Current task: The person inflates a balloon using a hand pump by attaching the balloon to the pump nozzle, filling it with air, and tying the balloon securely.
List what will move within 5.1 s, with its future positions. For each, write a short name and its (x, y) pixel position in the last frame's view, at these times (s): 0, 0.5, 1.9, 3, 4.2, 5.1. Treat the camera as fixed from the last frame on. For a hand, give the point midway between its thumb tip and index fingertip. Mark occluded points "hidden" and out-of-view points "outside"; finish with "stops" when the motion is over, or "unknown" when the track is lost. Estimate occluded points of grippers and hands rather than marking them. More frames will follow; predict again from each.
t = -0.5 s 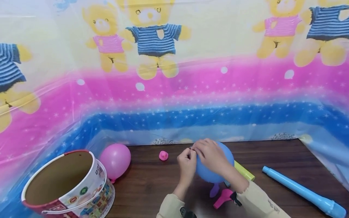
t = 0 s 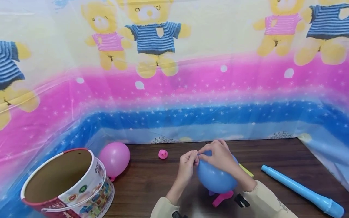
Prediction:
blue balloon: (217, 173) (218, 178) (218, 152) (196, 132) (195, 168) (200, 167)
left hand: (192, 153) (190, 150) (191, 149) (208, 150) (193, 143) (189, 140)
right hand: (194, 152) (193, 156) (194, 155) (212, 133) (222, 116) (195, 138)

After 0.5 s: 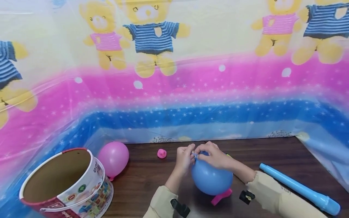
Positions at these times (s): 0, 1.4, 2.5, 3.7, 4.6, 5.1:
blue balloon: (212, 175) (213, 150) (194, 131) (192, 166) (197, 165) (164, 158)
left hand: (189, 149) (190, 149) (206, 149) (192, 142) (188, 139) (156, 137)
right hand: (192, 155) (193, 154) (211, 132) (220, 116) (193, 137) (216, 146)

